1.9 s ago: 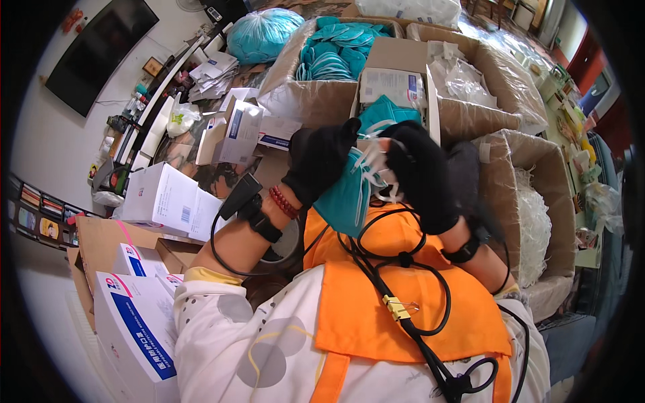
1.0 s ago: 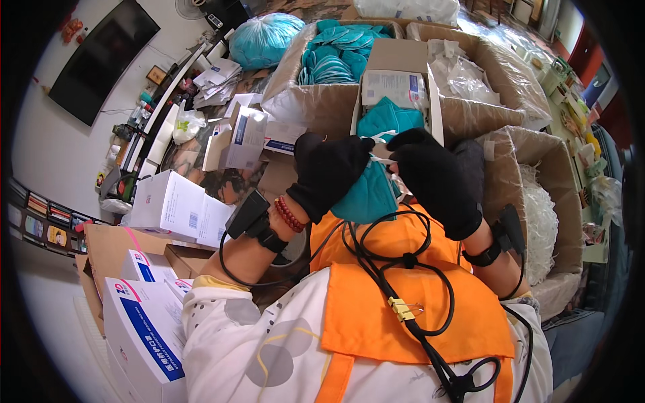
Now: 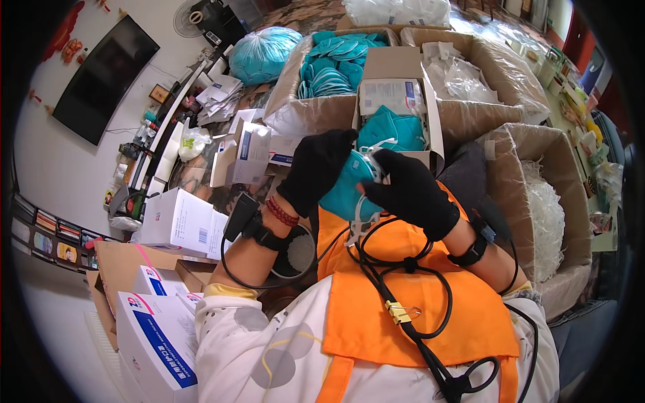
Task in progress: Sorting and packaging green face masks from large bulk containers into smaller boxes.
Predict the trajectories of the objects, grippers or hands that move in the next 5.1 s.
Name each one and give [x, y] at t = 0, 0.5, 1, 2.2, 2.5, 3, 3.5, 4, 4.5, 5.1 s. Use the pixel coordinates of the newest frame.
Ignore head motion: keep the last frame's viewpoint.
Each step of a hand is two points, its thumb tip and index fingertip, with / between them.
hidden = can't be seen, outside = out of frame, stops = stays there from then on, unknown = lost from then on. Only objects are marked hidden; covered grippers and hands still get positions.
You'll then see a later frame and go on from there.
stack of teal face masks: [350, 187] [340, 204] [346, 184] [318, 172] [330, 189] [286, 183] [320, 192] [321, 189] [339, 176] [362, 188]
bunch of white elastic straps: [367, 186] [363, 175] [383, 158] [373, 174] [351, 165] [343, 175] [349, 181] [365, 162] [381, 157] [389, 150]
left hand: [345, 146]/[351, 135] [351, 151]/[353, 140] [333, 143]/[344, 124] [303, 120]/[310, 134] [325, 135]/[323, 148] [315, 163]/[319, 146] [326, 142]/[332, 149] [322, 129]/[331, 144] [319, 124]/[338, 133] [355, 175]/[355, 152]
right hand: [364, 190]/[373, 166] [372, 162]/[364, 155] [372, 163]/[383, 123] [363, 163]/[368, 150] [343, 187]/[347, 169] [346, 168]/[341, 164] [345, 202]/[334, 190] [358, 176]/[356, 156] [371, 169]/[372, 157] [389, 158]/[390, 147]

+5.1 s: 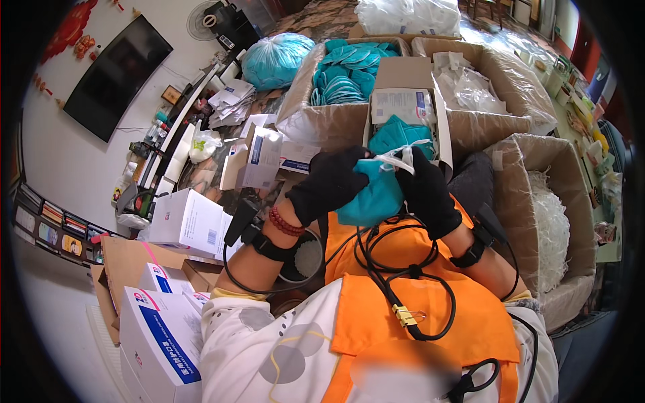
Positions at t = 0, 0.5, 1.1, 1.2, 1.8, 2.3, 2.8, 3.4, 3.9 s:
stack of teal face masks: [373, 194] [381, 217] [375, 215] [372, 210] [366, 199] [361, 193] [350, 194] [358, 196] [349, 190]
bunch of white elastic straps: [399, 158] [415, 184] [394, 201] [395, 194] [397, 153] [359, 207] [354, 228] [401, 170] [377, 186]
left hand: [366, 182]/[366, 159] [371, 195]/[381, 187] [373, 177]/[380, 171] [369, 174]/[375, 170] [370, 152]/[369, 143] [364, 156]/[368, 142] [357, 157]/[363, 145] [350, 156]/[354, 144] [351, 145]/[354, 137]
right hand: [399, 166]/[401, 155] [427, 182]/[416, 170] [386, 222]/[387, 195] [392, 214]/[394, 191] [389, 159]/[380, 147] [353, 219]/[355, 205] [354, 246]/[352, 221] [399, 166]/[392, 159] [380, 188]/[382, 172]

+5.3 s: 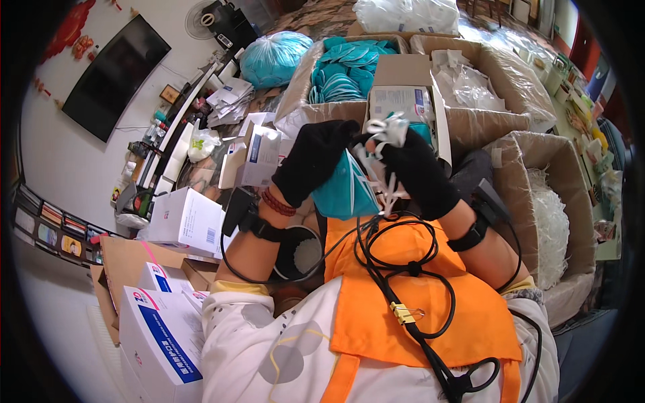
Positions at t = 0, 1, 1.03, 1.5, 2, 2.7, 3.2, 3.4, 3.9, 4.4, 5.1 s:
stack of teal face masks: [346, 189] [329, 152] [315, 151] [374, 157] [326, 138] [335, 76] [351, 101] [339, 78] stops
bunch of white elastic straps: [387, 141] [368, 273] [363, 271] [384, 174] [484, 164] hidden hidden hidden hidden hidden hidden
stack of teal face masks with straps: [417, 133] [417, 133] [417, 133] [417, 133] [417, 133] [417, 133] [417, 133] [417, 133] [417, 133] [403, 99] [400, 98]
left hand: [345, 131]/[349, 126] [310, 119]/[313, 123] [292, 117]/[297, 126] [343, 135]/[354, 156] [323, 151]/[318, 144] [331, 81]/[330, 75] [353, 103]/[342, 102] [346, 91]/[333, 81] [390, 138]/[379, 130] [389, 138]/[383, 130] [400, 137]/[396, 130]
right hand: [378, 148]/[376, 136] [357, 245]/[349, 225] [355, 246]/[351, 220] [366, 177]/[372, 171] [502, 151]/[507, 131] [569, 231]/[577, 222] [570, 211]/[573, 209] [576, 220]/[579, 220] [500, 157]/[502, 152] [429, 134]/[429, 123] [416, 137]/[411, 127]

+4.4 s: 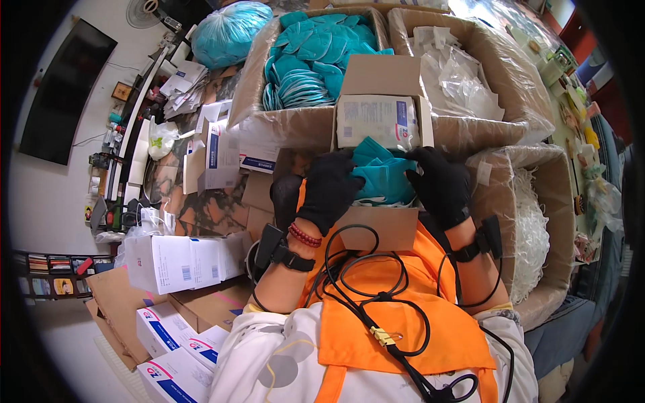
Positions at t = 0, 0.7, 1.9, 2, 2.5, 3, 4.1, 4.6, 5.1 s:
stack of teal face masks with straps: [383, 174] [379, 176] [376, 151] [375, 149] [403, 120] [436, 103] [440, 101] [430, 104] [420, 100]
left hand: [361, 177]/[354, 163] [374, 181]/[370, 167] [358, 138]/[347, 118] [352, 134]/[343, 114] [387, 155]/[365, 110] [371, 177]/[366, 140] [392, 166]/[383, 158] [395, 159]/[384, 148] [376, 146]/[365, 124]
right hand: [412, 175]/[413, 159] [395, 175]/[389, 164] [418, 142]/[410, 141] [422, 144]/[416, 134] [407, 141]/[412, 119] [456, 115]/[445, 107] [455, 109]/[446, 108] [444, 113]/[436, 115] [434, 105]/[426, 105]

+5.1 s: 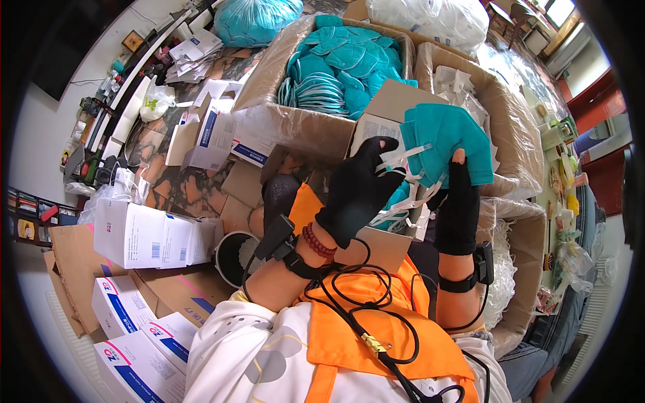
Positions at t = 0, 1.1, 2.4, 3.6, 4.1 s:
stack of teal face masks with straps: [447, 144] [449, 147] [482, 167] [468, 166] [471, 169]
left hand: [396, 174]/[391, 150] [387, 165]/[388, 164] [424, 200]/[427, 181] [421, 193]/[417, 179] [435, 210]/[430, 192]
right hand: [463, 153]/[450, 149] [466, 153]/[451, 151] [494, 186]/[477, 170] [485, 184]/[461, 172] [486, 188]/[460, 174]

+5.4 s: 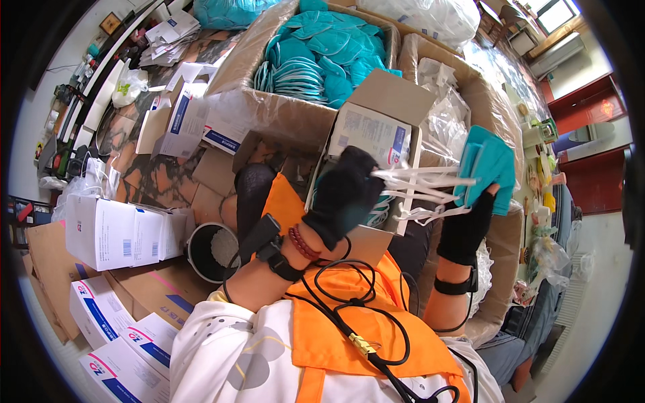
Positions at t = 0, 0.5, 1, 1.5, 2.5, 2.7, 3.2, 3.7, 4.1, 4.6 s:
stack of teal face masks with straps: [485, 169] [479, 174] [470, 169] [449, 173] [459, 174] [476, 175] [472, 197] [433, 211] [418, 246] [402, 263]
left hand: [381, 177]/[378, 166] [348, 167]/[349, 158] [363, 167]/[373, 162] [349, 139]/[362, 139] [400, 199]/[406, 196] [387, 196]/[393, 191] [372, 191]/[374, 184] [375, 190]/[387, 176] [389, 209]/[399, 194] [388, 216]/[399, 206]
right hand: [495, 191]/[475, 172] [494, 191]/[476, 168] [486, 185]/[463, 165] [464, 182]/[446, 173] [478, 185]/[457, 175] [488, 187]/[472, 176] [485, 201]/[462, 187] [441, 198]/[418, 190] [424, 217]/[397, 216] [407, 233]/[389, 227]

